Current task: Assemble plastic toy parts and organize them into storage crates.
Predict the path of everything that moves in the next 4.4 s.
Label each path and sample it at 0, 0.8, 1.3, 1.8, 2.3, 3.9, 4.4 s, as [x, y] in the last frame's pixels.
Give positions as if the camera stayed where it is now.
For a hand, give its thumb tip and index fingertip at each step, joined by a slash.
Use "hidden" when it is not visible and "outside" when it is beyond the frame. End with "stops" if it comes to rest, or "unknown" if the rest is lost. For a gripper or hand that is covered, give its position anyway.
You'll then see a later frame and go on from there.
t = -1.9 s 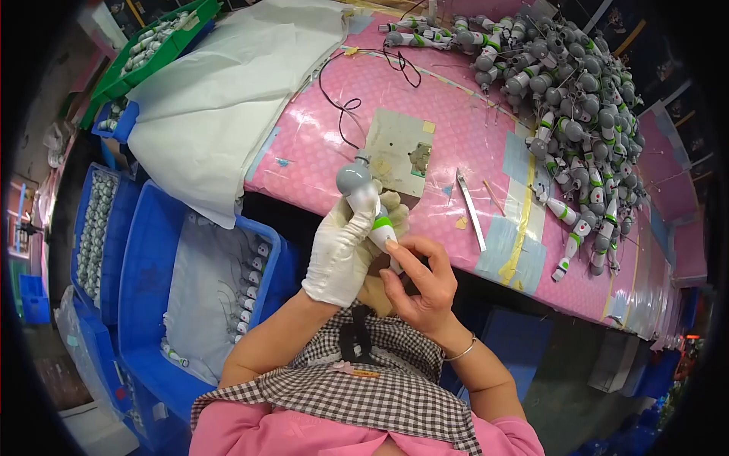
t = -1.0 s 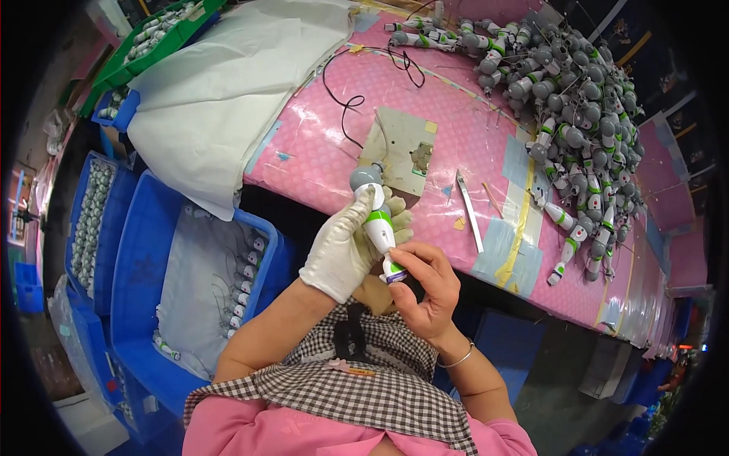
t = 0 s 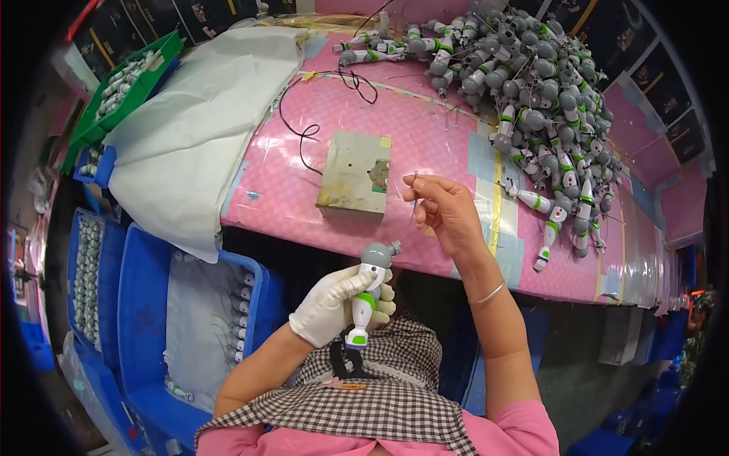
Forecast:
white, green and grey plastic toy arm: [367, 295] [364, 272] [351, 251] [350, 220] [354, 219] hidden hidden
white, green and grey plastic toy arm: [536, 202] [536, 202] [536, 202] [536, 202] [536, 202] [528, 196] [596, 184]
left hand: [371, 270]/[387, 276] [358, 245]/[377, 251] [362, 232]/[369, 228] [352, 191]/[368, 199] [357, 193]/[371, 195] [214, 312]/[214, 307] [434, 230]/[438, 224]
right hand: [421, 181]/[408, 179] [415, 181]/[404, 183] [398, 180]/[399, 178] [395, 181]/[398, 189] [395, 178]/[402, 186] [531, 201]/[529, 192] [585, 179]/[586, 177]

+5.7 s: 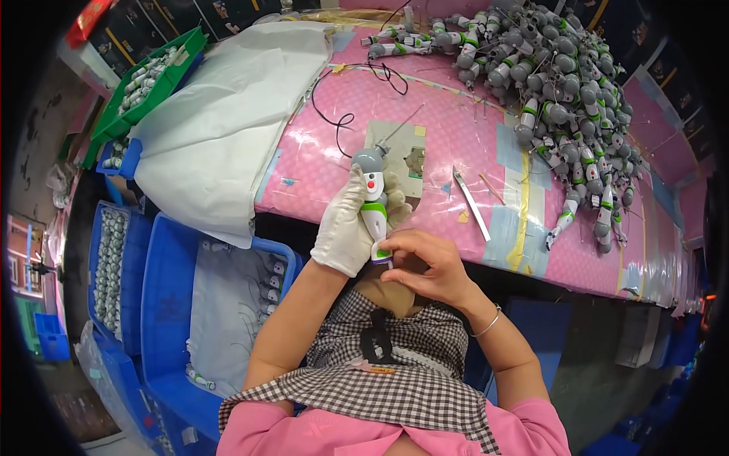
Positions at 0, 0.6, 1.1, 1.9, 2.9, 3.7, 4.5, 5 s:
white, green and grey plastic toy arm: [374, 206] [392, 230] [400, 256] [385, 209] hidden hidden hidden hidden
white, green and grey plastic toy arm: [567, 214] [567, 214] [567, 214] [567, 214] [562, 208] [435, 198] [361, 225] [358, 245]
left hand: [351, 172]/[382, 168] [363, 195]/[402, 197] [376, 213]/[425, 229] [388, 185]/[397, 190] [214, 290]/[219, 289] [261, 359]/[259, 365] [319, 192]/[358, 178] [322, 201]/[372, 199]
right hand: [390, 273]/[386, 243] [458, 177]/[440, 176] [463, 157]/[454, 154] [428, 165]/[427, 180] [557, 211]/[578, 199] [456, 226]/[463, 205] [382, 291]/[378, 256] [427, 234]/[416, 226]

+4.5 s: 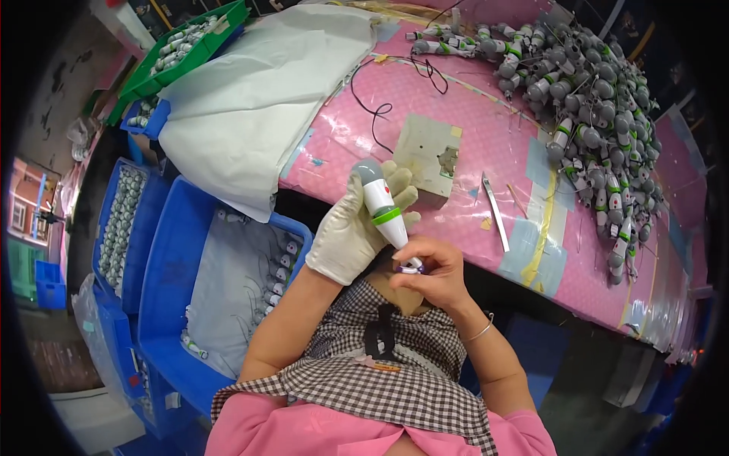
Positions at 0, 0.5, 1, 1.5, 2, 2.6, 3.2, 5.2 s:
white, green and grey plastic toy arm: [386, 214] [380, 235] [403, 270] [423, 221] [420, 212] [420, 216] [284, 249] hidden
left hand: [347, 176]/[388, 168] [348, 185]/[399, 191] [378, 214]/[424, 237] [438, 212]/[430, 207] [423, 182]/[434, 194] [411, 187]/[428, 194] [267, 222]/[310, 211] [265, 158]/[261, 144]
right hand: [396, 285]/[398, 249] [449, 234]/[438, 225] [472, 177]/[456, 171] [460, 168]/[455, 178] [456, 167]/[455, 181] [470, 154]/[462, 167] [496, 164]/[490, 154] [614, 64]/[613, 46]

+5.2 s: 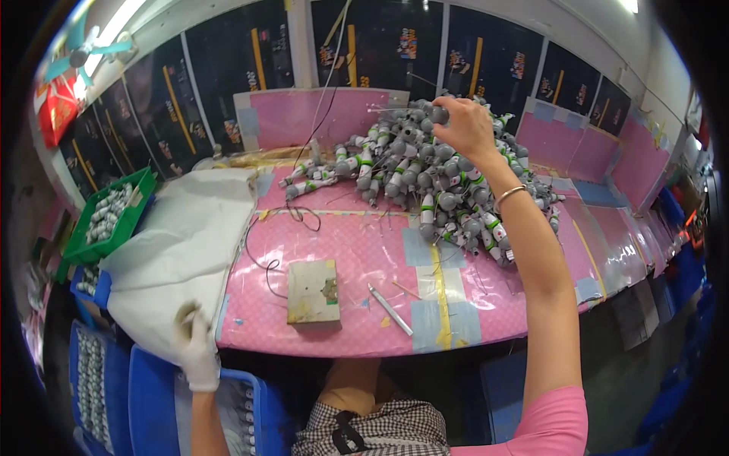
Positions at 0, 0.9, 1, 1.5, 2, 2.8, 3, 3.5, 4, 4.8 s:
white, green and grey plastic toy arm: [453, 116] [302, 266] [297, 276] [302, 306] [318, 355] [319, 330] [321, 330] [197, 406] outside hidden
white, green and grey plastic toy arm: [427, 210] [427, 210] [427, 210] [427, 210] [427, 210] [427, 210] [427, 210] hidden hidden [286, 330]
left hand: [199, 324]/[193, 313] [281, 247]/[294, 241] [273, 259]/[288, 252] [269, 281]/[303, 273] [293, 326]/[331, 327] [314, 309]/[325, 307] [317, 310]/[324, 309] [196, 393]/[196, 393] outside [229, 399]/[234, 395]
right hand: [447, 125]/[442, 107] [366, 270]/[344, 272] [349, 295]/[327, 292] [338, 328]/[330, 313] [364, 266]/[355, 264] [344, 286]/[348, 299] [347, 286]/[350, 299] [430, 212]/[420, 204] [440, 191]/[431, 187] [298, 324]/[292, 302]

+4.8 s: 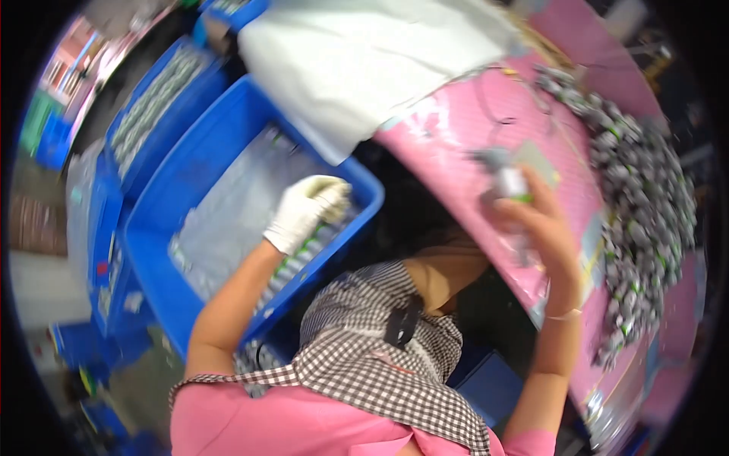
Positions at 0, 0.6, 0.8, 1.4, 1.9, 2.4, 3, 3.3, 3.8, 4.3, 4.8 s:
white, green and grey plastic toy arm: [513, 199] [495, 180] [516, 187] [511, 198] [563, 188] [552, 187] [558, 190] [538, 212] [504, 267] [511, 220] [514, 220]
thin wooden stick: [578, 266] [578, 266] [578, 266] [578, 266] [567, 252] [541, 224] [564, 243] [573, 237] hidden hidden hidden
left hand: [335, 195]/[339, 193] [458, 137]/[471, 122] [476, 141]/[493, 131] [490, 166]/[500, 161] [563, 167]/[553, 161] [557, 171]/[549, 166] [550, 157]/[553, 165] [521, 157]/[553, 187] [514, 220]/[521, 251] [531, 209]/[525, 205] [534, 205]/[533, 209]
right hand: [509, 200]/[511, 173] [517, 247]/[494, 206] [504, 257]/[505, 217] [497, 257]/[497, 229] [570, 258]/[575, 255] [541, 233]/[546, 228] [560, 247]/[563, 242] [577, 241]/[579, 236] [581, 219]/[571, 210] [549, 210]/[541, 219] [552, 211]/[546, 223]

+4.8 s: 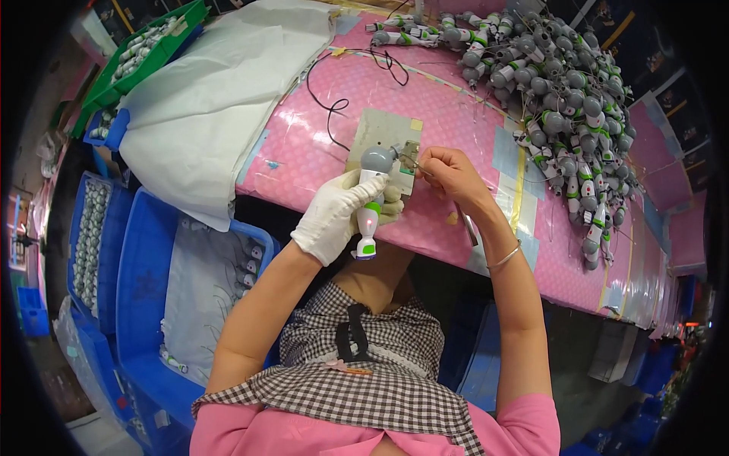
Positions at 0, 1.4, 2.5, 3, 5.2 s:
white, green and grey plastic toy arm: hidden [603, 140] [385, 143] [364, 178] [311, 200]
left hand: [379, 175]/[391, 176] [196, 236]/[190, 228] [358, 123]/[372, 111] [341, 136]/[384, 142] [313, 179]/[326, 176]
right hand: [421, 161]/[423, 176] [596, 146]/[608, 138] [428, 209]/[409, 167] [388, 240]/[386, 211] [454, 103]/[454, 104]

